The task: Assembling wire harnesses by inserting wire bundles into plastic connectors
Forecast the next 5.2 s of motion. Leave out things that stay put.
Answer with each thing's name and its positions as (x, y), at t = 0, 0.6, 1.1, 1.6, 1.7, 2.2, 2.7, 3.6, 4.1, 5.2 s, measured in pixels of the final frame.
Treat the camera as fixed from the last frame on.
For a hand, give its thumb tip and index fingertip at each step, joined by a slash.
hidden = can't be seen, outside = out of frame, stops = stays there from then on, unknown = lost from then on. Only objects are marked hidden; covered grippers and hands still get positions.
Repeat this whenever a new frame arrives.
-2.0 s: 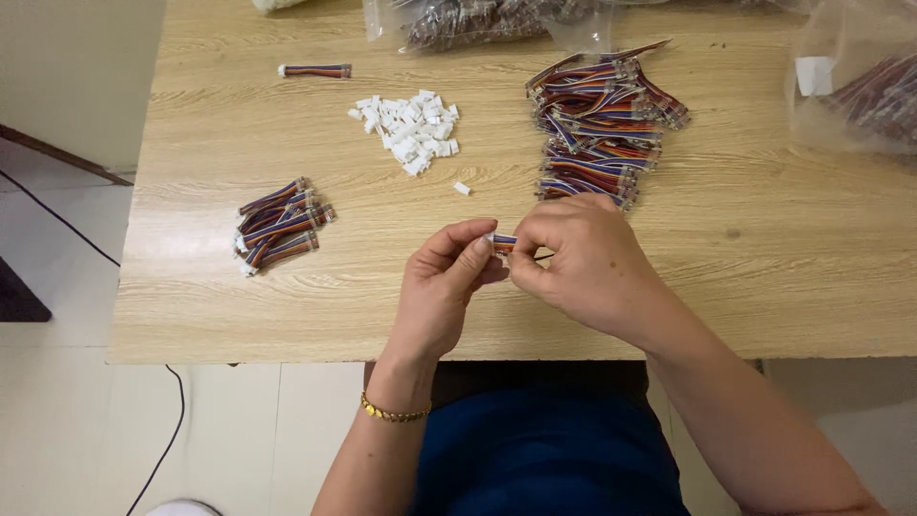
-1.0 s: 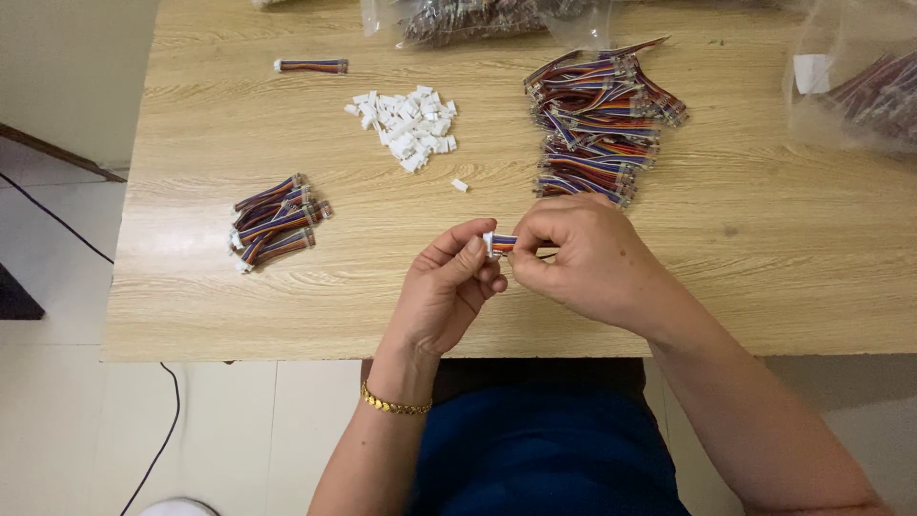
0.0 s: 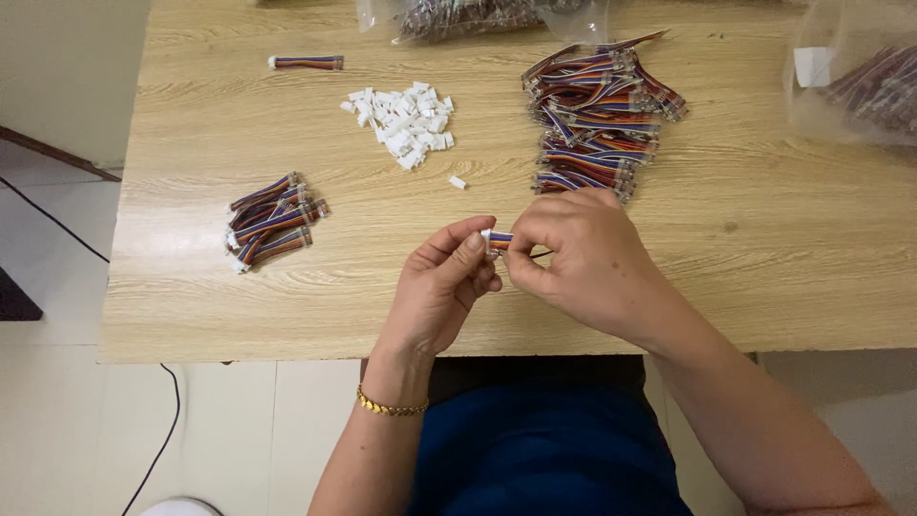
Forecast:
multicolored wire harness with white connector: (507, 242) (507, 244) (507, 242) (509, 245) (508, 245) (510, 247) (507, 246) (509, 239) (505, 239) (489, 219)
left hand: (479, 237)/(492, 223) (480, 240)/(493, 223) (478, 240)/(491, 223) (478, 243)/(493, 226) (478, 243)/(493, 224) (482, 247)/(494, 227) (481, 249)/(491, 228) (482, 244)/(486, 223) (483, 247)/(485, 224) (448, 228)/(447, 213)
right hand: (511, 254)/(523, 267) (513, 253)/(526, 266) (509, 256)/(526, 271) (510, 258)/(529, 273) (510, 256)/(529, 271) (515, 257)/(534, 269) (515, 259)/(534, 274) (510, 246)/(517, 257) (507, 248)/(513, 256) (638, 142)/(654, 120)

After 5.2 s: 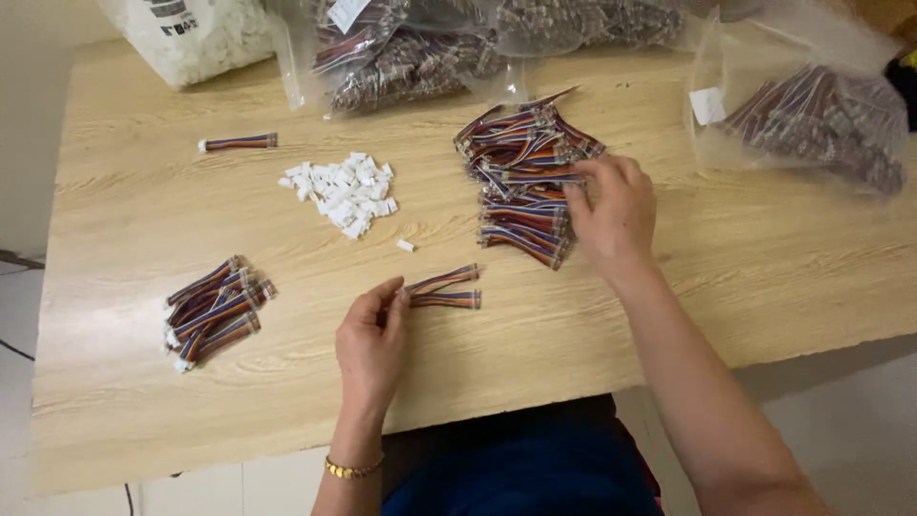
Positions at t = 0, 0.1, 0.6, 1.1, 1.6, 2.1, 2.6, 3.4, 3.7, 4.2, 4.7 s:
multicolored wire bundle: (545, 178) (547, 173) (543, 169) (487, 244) (474, 298) (478, 307) (495, 302) (467, 322) (468, 319) (464, 279) (467, 259)
left hand: (400, 295)/(398, 279) (404, 295)/(398, 278) (404, 294)/(401, 272) (480, 291)/(463, 269) (463, 318)/(467, 316) (470, 330)/(478, 323) (464, 330)/(473, 329) (460, 327)/(467, 328) (455, 322)/(455, 319) (406, 259)/(412, 251) (416, 249)/(410, 237)
right hand: (569, 191)/(579, 171) (571, 184)/(594, 163) (580, 163)/(583, 160) (528, 226)/(520, 218) (478, 306)/(470, 282) (485, 303)/(481, 297) (516, 272)/(514, 273) (468, 320)/(468, 315) (469, 317)/(478, 320) (456, 283)/(457, 288) (458, 261)/(458, 264)

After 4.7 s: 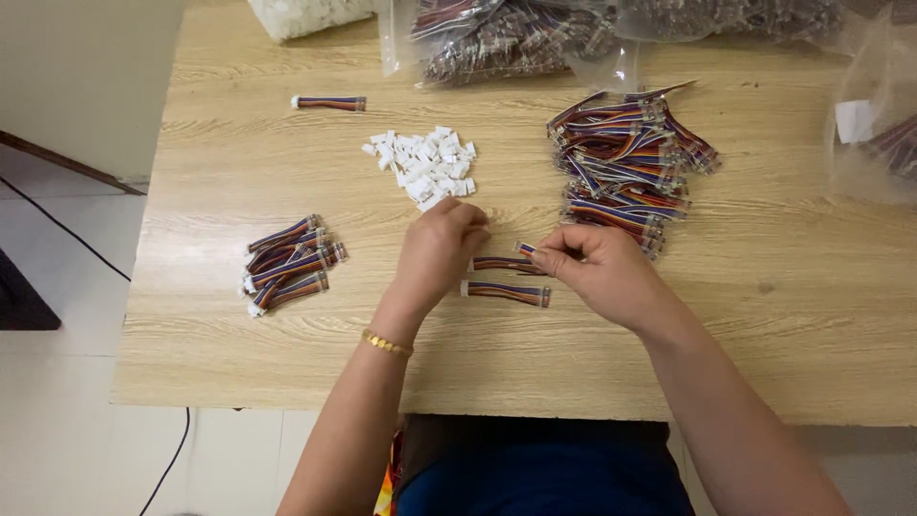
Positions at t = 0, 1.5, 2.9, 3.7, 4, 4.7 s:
multicolored wire bundle: (545, 255) (539, 314) stops
left hand: (487, 234)/(483, 221) (492, 310)/(501, 287) stops
right hand: (535, 255)/(534, 259) (532, 319)/(531, 326) (531, 321)/(537, 329) stops

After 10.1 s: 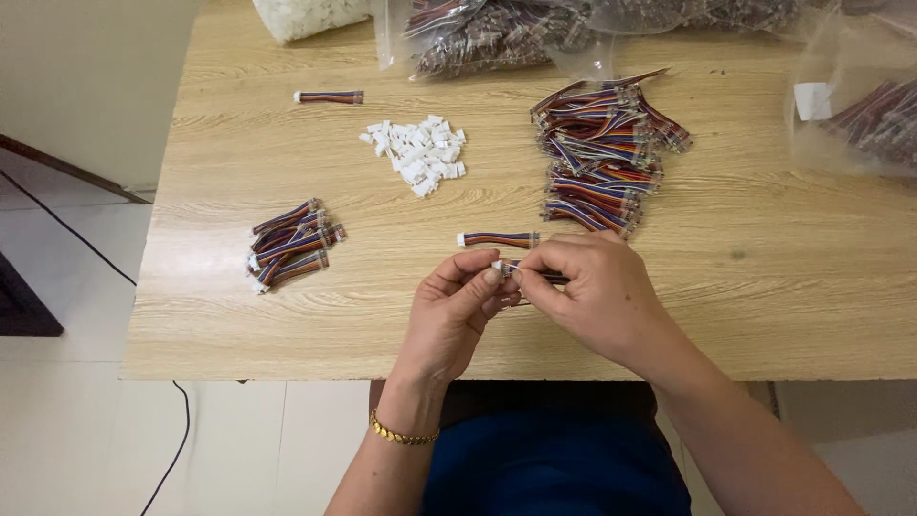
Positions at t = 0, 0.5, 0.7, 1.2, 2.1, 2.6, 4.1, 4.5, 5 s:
multicolored wire bundle: (530, 272) (529, 275) (528, 271) (521, 270) (518, 273) (514, 263) (524, 248) (531, 257) (533, 257)
small white plastic connector: (497, 267) (497, 270) (500, 268) (500, 267) (498, 272) (493, 256) (495, 236) (504, 245) (508, 245)
left hand: (494, 272)/(496, 254) (496, 277)/(495, 257) (498, 275)/(497, 256) (498, 277)/(495, 256) (503, 281)/(503, 261) (499, 261)/(500, 247) (503, 253)/(506, 253) (519, 269)/(522, 258) (506, 269)/(513, 268)
right hand: (520, 269)/(528, 285) (519, 274)/(527, 288) (522, 270)/(524, 281) (523, 277)/(532, 282) (514, 273)/(519, 282) (511, 255)/(513, 262) (537, 255)/(526, 241) (526, 269)/(521, 269) (523, 272)/(528, 280)

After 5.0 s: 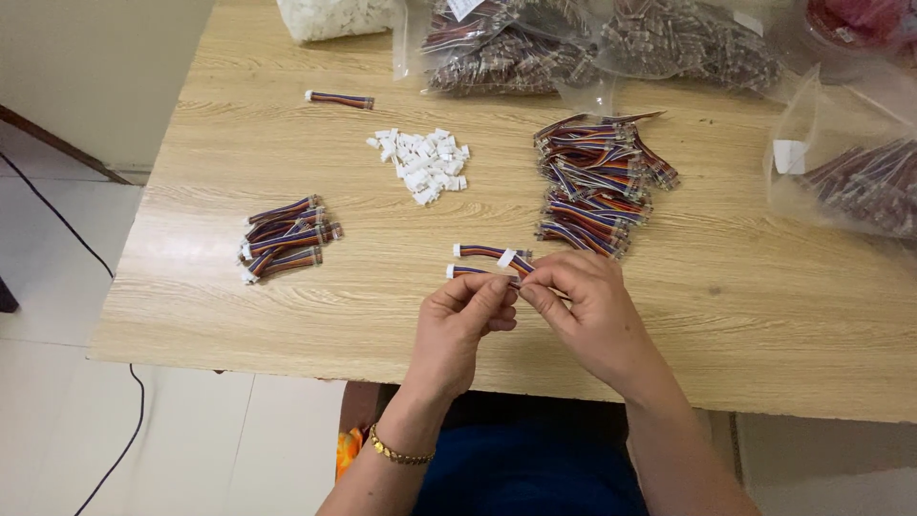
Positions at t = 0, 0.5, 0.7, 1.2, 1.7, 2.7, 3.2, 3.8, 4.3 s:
multicolored wire bundle: (529, 272) (529, 272) (527, 279) (518, 287) (522, 288) (523, 287) (519, 287) stops
small white plastic connector: (506, 258) (509, 258) (507, 266) (492, 277) (499, 284) (501, 286) (497, 286) stops
left hand: (500, 282)/(507, 282) (499, 279)/(500, 271) (486, 266)/(485, 248) (488, 270)/(499, 267) (490, 276)/(504, 273) (495, 278)/(503, 273) (491, 277)/(499, 270) stops
right hand: (520, 285)/(523, 293) (518, 284)/(520, 290) (516, 290)/(520, 300) (513, 324)/(517, 329) (523, 303)/(529, 310) (528, 300)/(535, 314) (523, 297)/(528, 310) stops

